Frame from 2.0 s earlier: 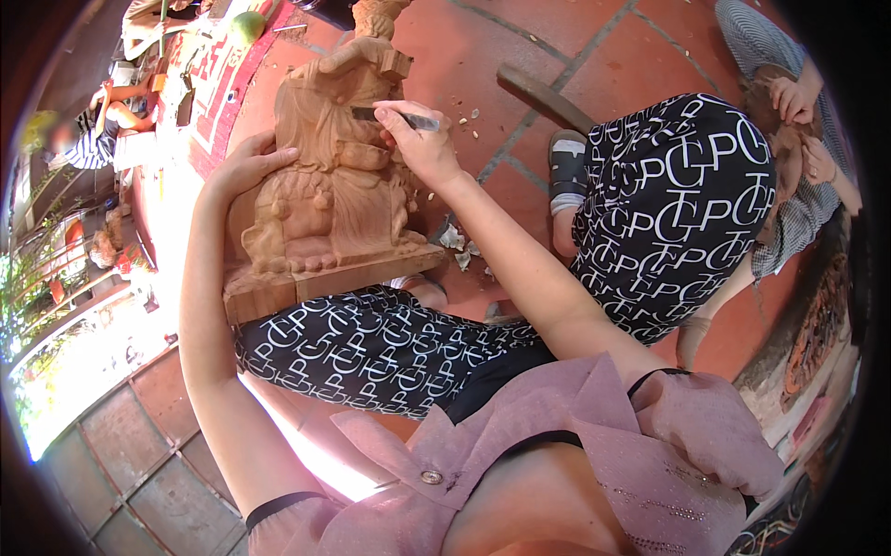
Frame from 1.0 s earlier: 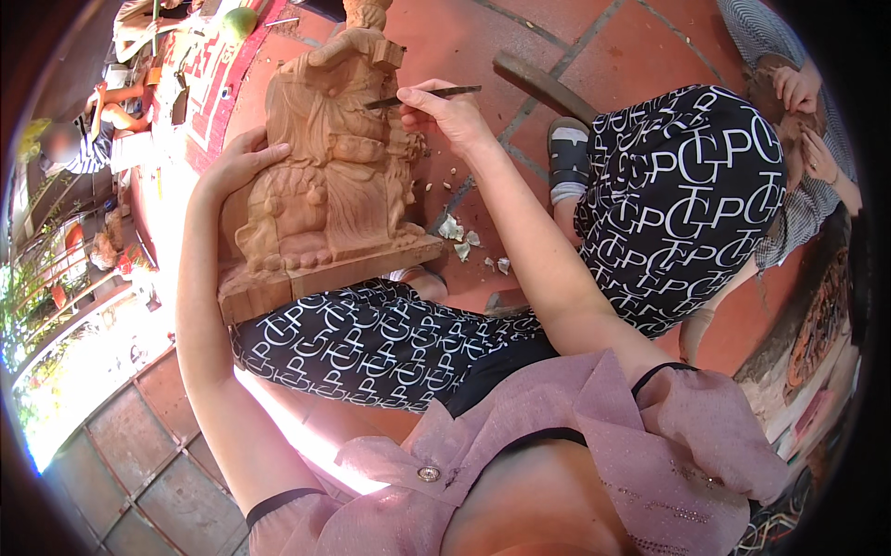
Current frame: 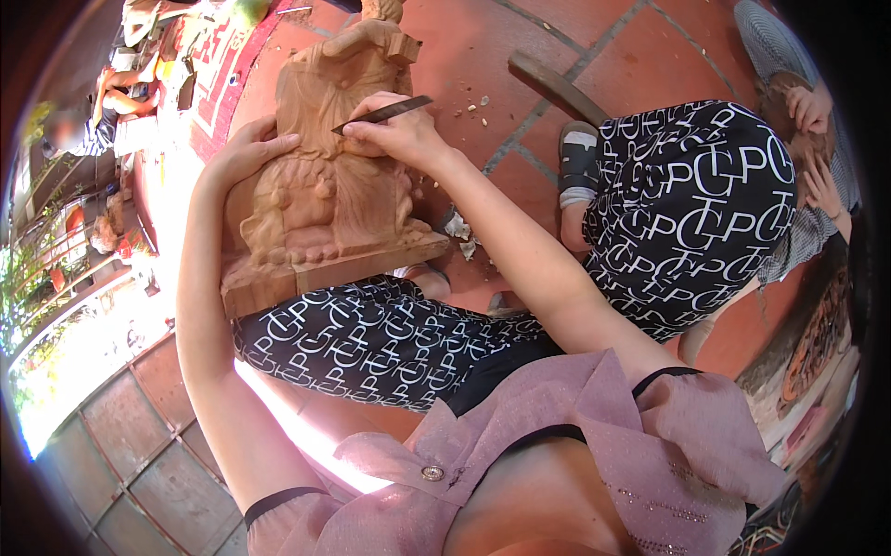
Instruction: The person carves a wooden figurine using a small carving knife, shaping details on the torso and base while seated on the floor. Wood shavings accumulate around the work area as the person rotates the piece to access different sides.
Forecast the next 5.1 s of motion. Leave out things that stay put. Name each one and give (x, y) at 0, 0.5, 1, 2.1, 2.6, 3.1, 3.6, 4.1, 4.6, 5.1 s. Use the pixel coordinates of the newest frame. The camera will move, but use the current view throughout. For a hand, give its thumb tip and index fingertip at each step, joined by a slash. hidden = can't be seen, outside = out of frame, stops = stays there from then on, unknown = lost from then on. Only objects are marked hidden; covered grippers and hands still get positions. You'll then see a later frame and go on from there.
flat metal carving knife: (381, 114) (376, 99) (377, 98) (394, 93) (361, 94) (339, 81) (372, 63) (397, 80) (379, 82) (386, 81)
left hand: (296, 138)/(300, 124) (299, 135)/(301, 126) (299, 135)/(301, 124) (302, 136)/(305, 122) (300, 137)/(302, 121) (303, 135)/(305, 122) (310, 139)/(312, 112) stops
right hand: (353, 128)/(358, 122) (346, 126)/(353, 120) (349, 122)/(354, 119) (358, 110)/(364, 114) (341, 124)/(362, 118) (338, 116)/(354, 106) (351, 93)/(372, 92) (375, 91)/(382, 88) (354, 91)/(365, 103) (368, 79)/(360, 72)

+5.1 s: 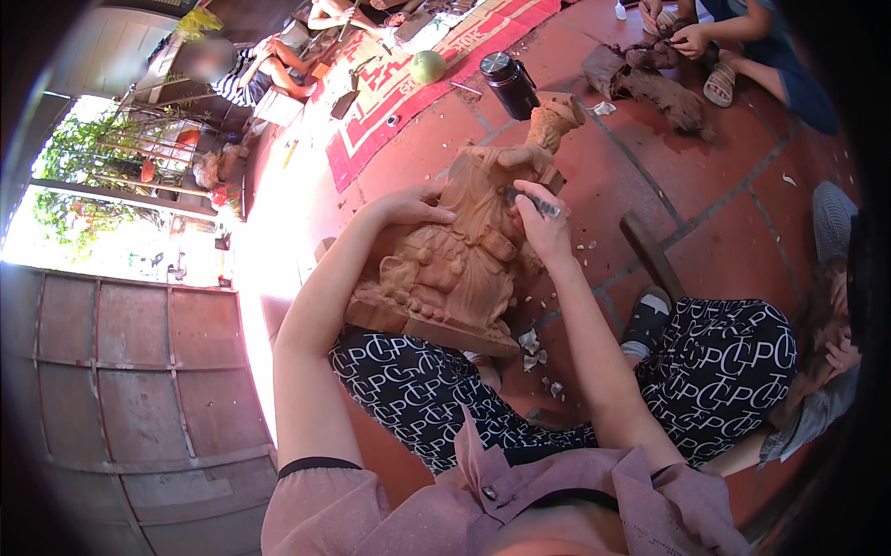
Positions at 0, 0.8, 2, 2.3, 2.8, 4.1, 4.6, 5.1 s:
flat metal carving knife: (533, 203) (521, 230) (522, 228) (522, 224) (507, 235) (518, 222) (524, 207) (511, 227)
left hand: (454, 221)/(465, 194) (448, 214)/(451, 199) (450, 216)/(448, 200) (452, 213)/(456, 200) (449, 213)/(453, 200) stops
right hand: (521, 196)/(516, 186) (521, 229)/(521, 212) (516, 228)/(515, 213) (521, 223)/(522, 206) (503, 233)/(503, 221) (511, 215)/(510, 201) (523, 207)/(522, 193) (510, 226)/(508, 212)

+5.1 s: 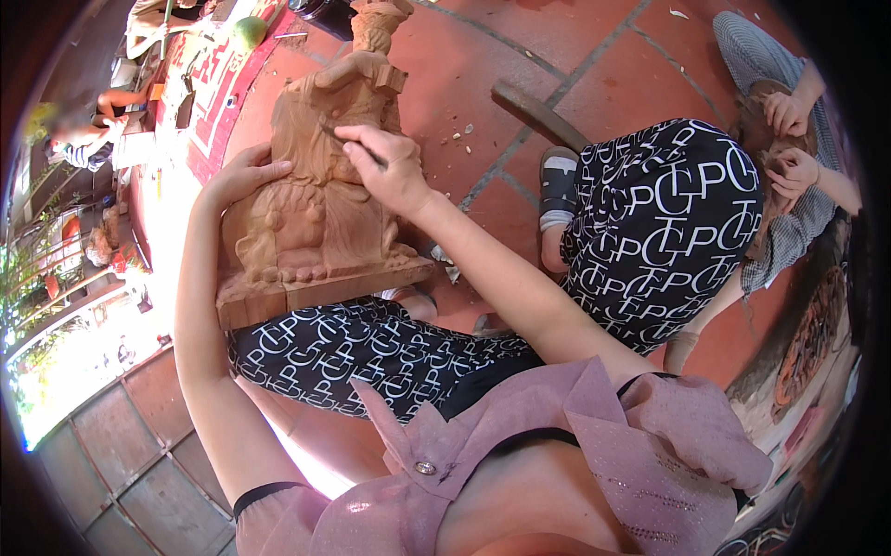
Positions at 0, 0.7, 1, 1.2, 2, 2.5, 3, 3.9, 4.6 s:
flat metal carving knife: (354, 146) (332, 171) (347, 155) (330, 163) (324, 173) (315, 184) (319, 174) (393, 160) (389, 182)
left hand: (291, 165)/(292, 150) (289, 166)/(292, 150) (290, 165)/(295, 148) (291, 165)/(296, 148) (293, 163)/(295, 149) (294, 163)/(297, 151) (293, 160)/(292, 147) (287, 201)/(265, 165) (286, 182)/(272, 170)
right hand: (352, 146)/(344, 133) (329, 171)/(319, 158) (342, 155)/(331, 140) (332, 183)/(320, 164) (332, 193)/(319, 176) (324, 205)/(308, 188) (323, 194)/(309, 178) (389, 157)/(380, 151) (369, 175)/(370, 176)

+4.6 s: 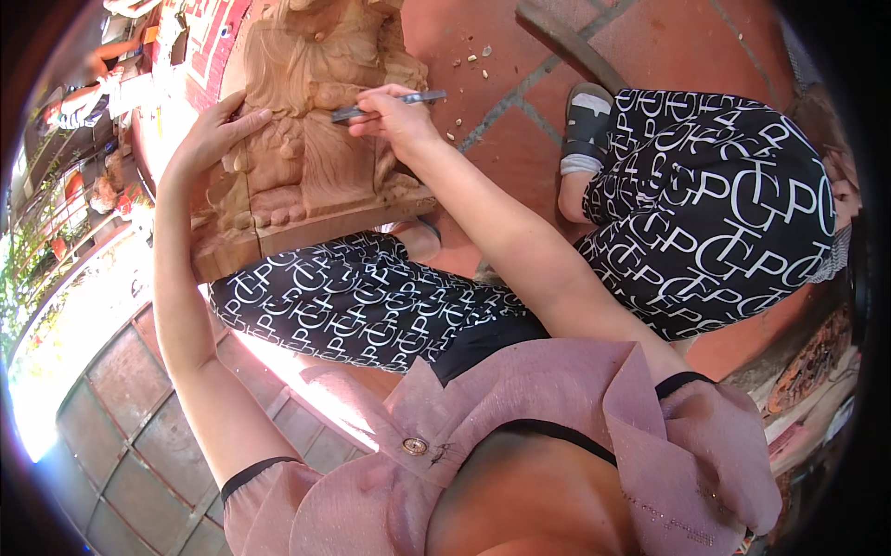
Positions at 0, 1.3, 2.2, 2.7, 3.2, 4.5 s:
carved wooden figurine: (309, 122) (315, 110) (316, 109) (314, 107) (313, 110) (325, 94)
left hand: (266, 113)/(255, 100) (274, 107)/(275, 94) (275, 103)/(277, 90) (274, 103)/(273, 91) (275, 107)/(275, 91) (286, 107)/(290, 87)
right hand: (363, 98)/(364, 99) (374, 86)/(374, 87) (368, 81)/(368, 83) (384, 88)/(387, 88) (384, 80)/(385, 78) (374, 90)/(376, 88)

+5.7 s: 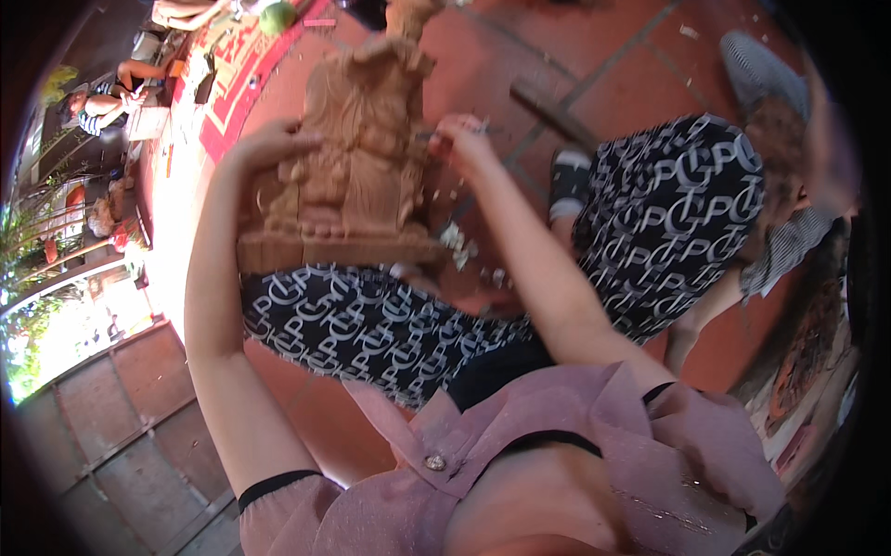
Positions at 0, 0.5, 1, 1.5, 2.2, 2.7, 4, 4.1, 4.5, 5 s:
flat metal carving knife: (452, 133) (431, 158) (422, 166) (429, 167) (432, 167) (427, 167) (445, 164) (430, 164) (432, 169) (445, 171)
left hand: (320, 142)/(320, 133) (316, 139)/(308, 139) (313, 141)/(301, 132) (311, 144)/(297, 131) (316, 153)/(313, 140) (311, 146)/(302, 137) (314, 140)/(306, 134) stops
right hand: (438, 123)/(440, 118) (425, 152)/(422, 152) (413, 160)/(406, 158) (418, 160)/(411, 159) (420, 163)/(415, 160) (419, 162)/(412, 158) (438, 157)/(430, 154) (424, 156)/(416, 153) (425, 162)/(421, 159) (431, 165)/(428, 163)

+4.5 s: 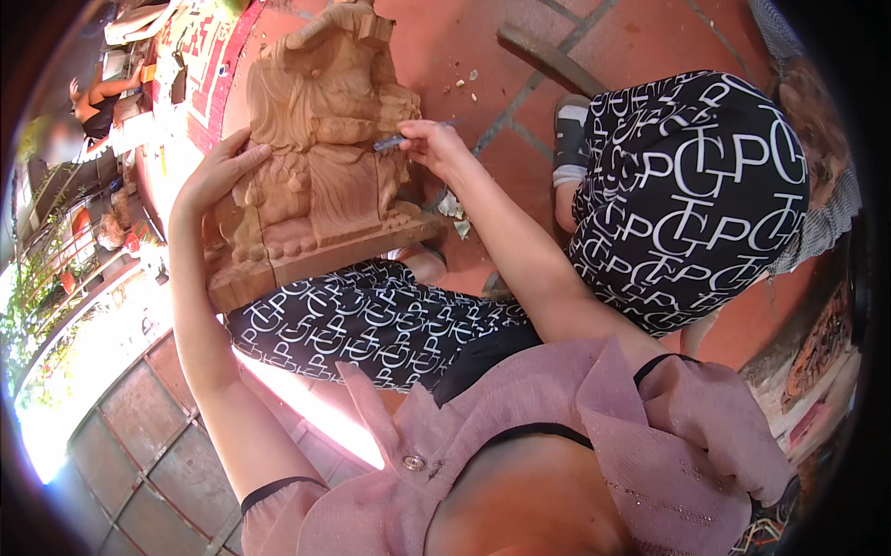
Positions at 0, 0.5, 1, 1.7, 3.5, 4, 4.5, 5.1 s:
flat metal carving knife: (414, 135) (428, 135) (419, 140) hidden (406, 130) (414, 118) (414, 154) (408, 195)
right hand: (404, 129)/(400, 126) (411, 132)/(408, 129) (411, 133)/(407, 131) (382, 128)/(374, 137) (388, 124)/(383, 121) (425, 109)/(418, 106) (398, 169)/(405, 160) (394, 214)/(391, 207)

